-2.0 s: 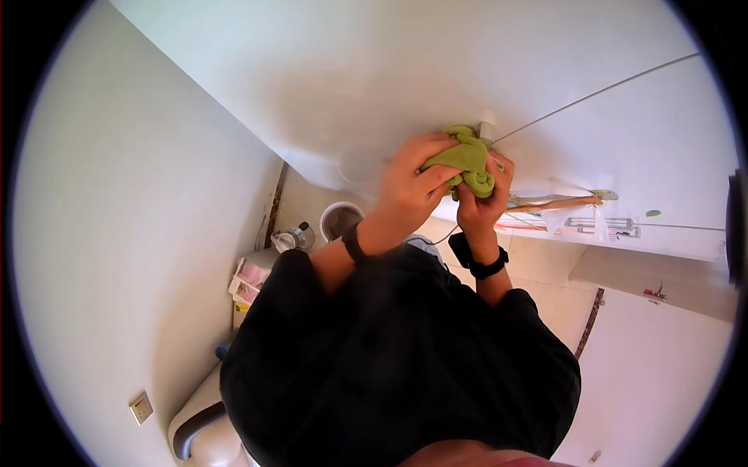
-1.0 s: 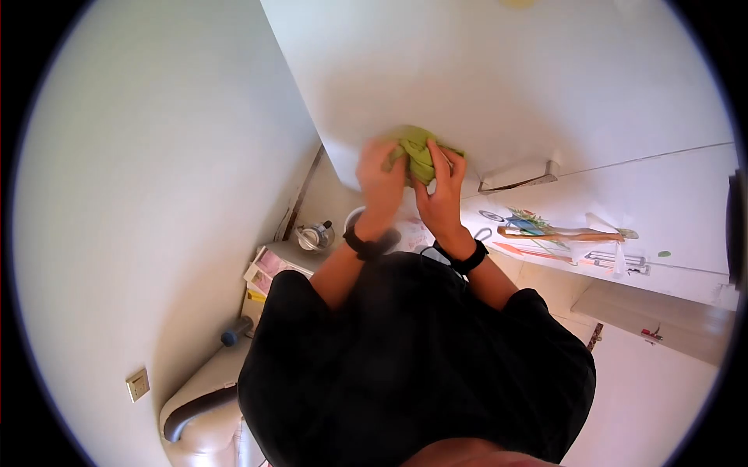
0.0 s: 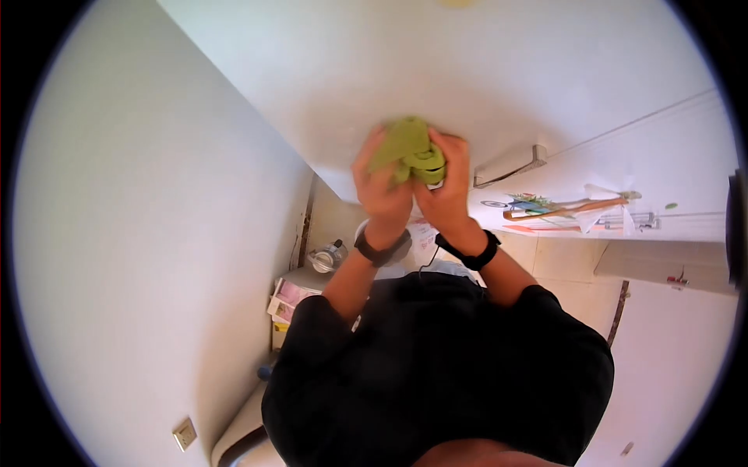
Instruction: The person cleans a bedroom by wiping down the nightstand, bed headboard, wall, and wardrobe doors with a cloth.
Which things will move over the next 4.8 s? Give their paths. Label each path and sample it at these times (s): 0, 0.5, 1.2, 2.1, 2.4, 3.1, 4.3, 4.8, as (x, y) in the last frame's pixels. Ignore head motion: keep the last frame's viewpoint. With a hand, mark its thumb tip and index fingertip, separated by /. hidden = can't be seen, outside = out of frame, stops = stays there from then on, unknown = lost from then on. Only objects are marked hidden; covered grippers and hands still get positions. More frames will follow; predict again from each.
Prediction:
green cleaning cloth: (411, 152) (413, 175) (625, 159) (683, 220) (666, 227) (607, 231) (653, 238) (621, 231)
left hand: (403, 161)/(398, 142) (414, 182)/(411, 181) (605, 173)/(632, 170) (673, 225)/(687, 226) (661, 234)/(672, 233) (603, 244)/(613, 242) (645, 248)/(658, 245) (613, 240)/(627, 236)
right hand: (420, 168)/(430, 130) (415, 192)/(429, 163) (593, 177)/(646, 168) (664, 221)/(687, 216) (653, 228)/(667, 223) (599, 236)/(608, 226) (634, 248)/(662, 239) (608, 239)/(630, 230)

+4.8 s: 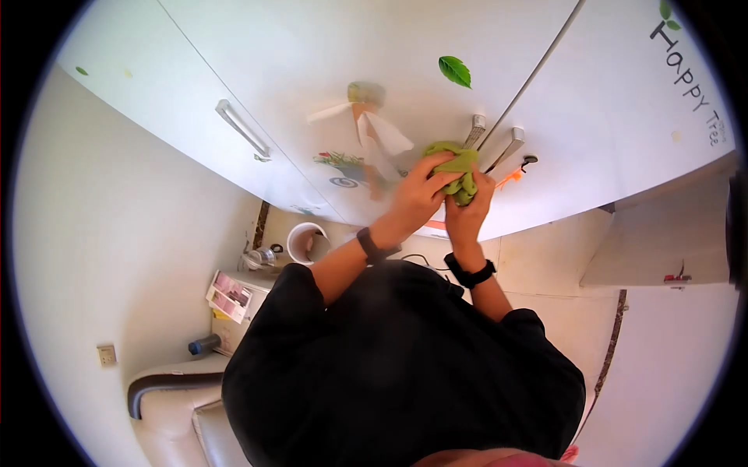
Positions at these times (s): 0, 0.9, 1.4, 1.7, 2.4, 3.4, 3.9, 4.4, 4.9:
green cleaning cloth: (455, 169) (466, 192) (598, 179) (580, 197) (635, 196) (626, 208) (590, 216) (519, 176) (512, 177)
left hand: (443, 183)/(456, 170) (453, 209)/(469, 189) (583, 187)/(607, 182) (575, 209)/(581, 197) (625, 205)/(636, 197) (625, 216)/(634, 214) (581, 220)/(594, 214) (508, 182)/(514, 169) (495, 181)/(505, 164)
right hand: (450, 189)/(470, 164) (461, 206)/(484, 180) (586, 187)/(609, 174) (573, 202)/(585, 191) (627, 197)/(638, 186) (613, 209)/(622, 201) (579, 221)/(593, 210) (516, 197)/(533, 156) (522, 188)/(527, 155)

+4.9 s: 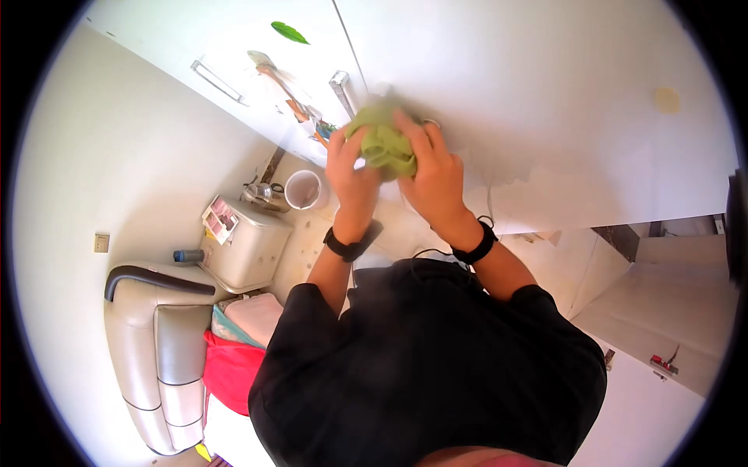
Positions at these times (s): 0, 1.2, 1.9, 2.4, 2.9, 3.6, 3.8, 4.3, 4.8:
green cleaning cloth: (383, 140) (352, 144) (353, 156) (265, 199) (186, 243) (204, 258) (216, 265) (217, 254) (230, 264)
left hand: (369, 144)/(368, 123) (345, 151)/(343, 128) (343, 160)/(344, 141) (263, 208)/(261, 189) (189, 245)/(185, 243) (208, 269)/(200, 263) (218, 275)/(211, 271) (219, 265)/(215, 258) (231, 275)/(228, 271)
right hand: (407, 158)/(398, 115) (363, 162)/(361, 124) (352, 170)/(360, 148) (265, 211)/(268, 191) (188, 247)/(178, 228) (208, 261)/(201, 260) (219, 270)/(213, 270) (218, 255)/(214, 253) (230, 267)/(225, 266)

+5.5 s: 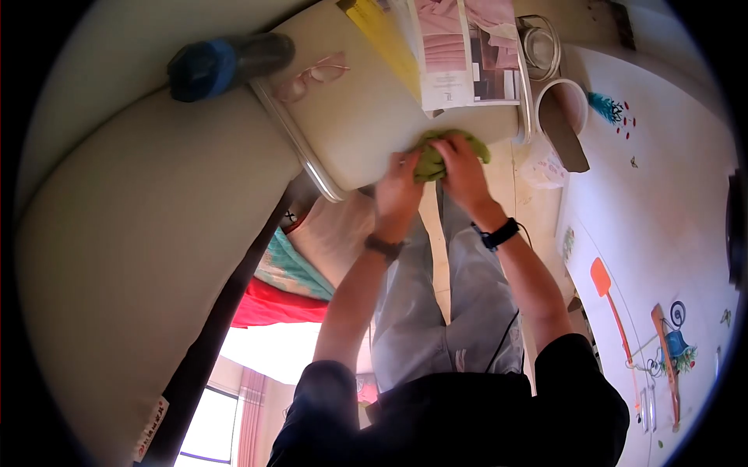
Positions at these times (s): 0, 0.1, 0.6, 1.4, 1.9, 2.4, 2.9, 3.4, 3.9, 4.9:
green cleaning cloth: (442, 154) (411, 153) (383, 152) (540, 97) (479, 68) outside (535, 81) (530, 201) (524, 288) outside
pink and white printed brochure: (467, 51) (467, 51) (467, 51) (468, 25) (426, 7) (435, 26) stops
left hand: (416, 179)/(419, 152) (390, 178)/(385, 153) (386, 185)/(363, 178) (516, 117)/(525, 82) (466, 93)/(467, 53) (497, 0)/outside (534, 102)/(531, 71) (517, 193)/(517, 188) (503, 306)/(507, 280) (141, 461)/outside
right hand: (446, 168)/(434, 145) (414, 163)/(400, 142) (373, 174)/(367, 160) (538, 115)/(548, 81) (479, 86)/(475, 57) (513, 5)/outside (540, 102)/(544, 72) (533, 209)/(532, 186) (528, 297)/(534, 256) unknown

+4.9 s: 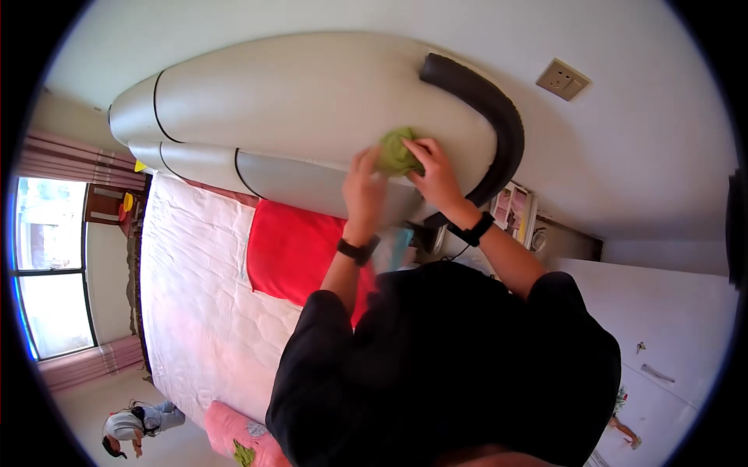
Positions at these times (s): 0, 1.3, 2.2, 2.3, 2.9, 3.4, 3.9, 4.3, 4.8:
green cleaning cloth: (399, 153) (445, 103) (443, 147) (452, 161) (349, 151) (441, 157) (455, 196) (464, 166) (414, 197)
left hand: (381, 171)/(378, 145) (430, 106)/(432, 80) (429, 159)/(430, 136) (441, 175)/(442, 152) (343, 162)/(334, 142) (430, 169)/(432, 144) (441, 201)/(453, 184) (448, 174)/(456, 155) (397, 199)/(407, 187)
right hand: (413, 171)/(404, 140) (452, 117)/(460, 88) (439, 164)/(453, 139) (448, 177)/(462, 153) (360, 168)/(351, 140) (433, 170)/(454, 147) (447, 203)/(466, 185) (453, 174)/(476, 159) (419, 213)/(424, 194)

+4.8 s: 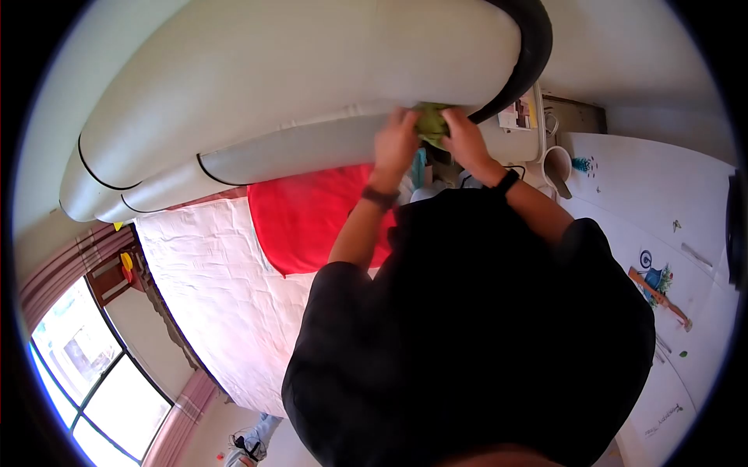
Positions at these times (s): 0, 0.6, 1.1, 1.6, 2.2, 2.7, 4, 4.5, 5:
green cleaning cloth: (431, 121) (330, 130) (403, 128) (525, 117) hidden hidden outside hidden (636, 23)
left hand: (413, 130)/(420, 112) (317, 138)/(315, 128) (388, 133)/(384, 119) (522, 134)/(528, 115) unknown
right hand: (442, 137)/(442, 114) (342, 134)/(339, 121) (410, 138)/(408, 117) (527, 143)/(524, 106) unknown

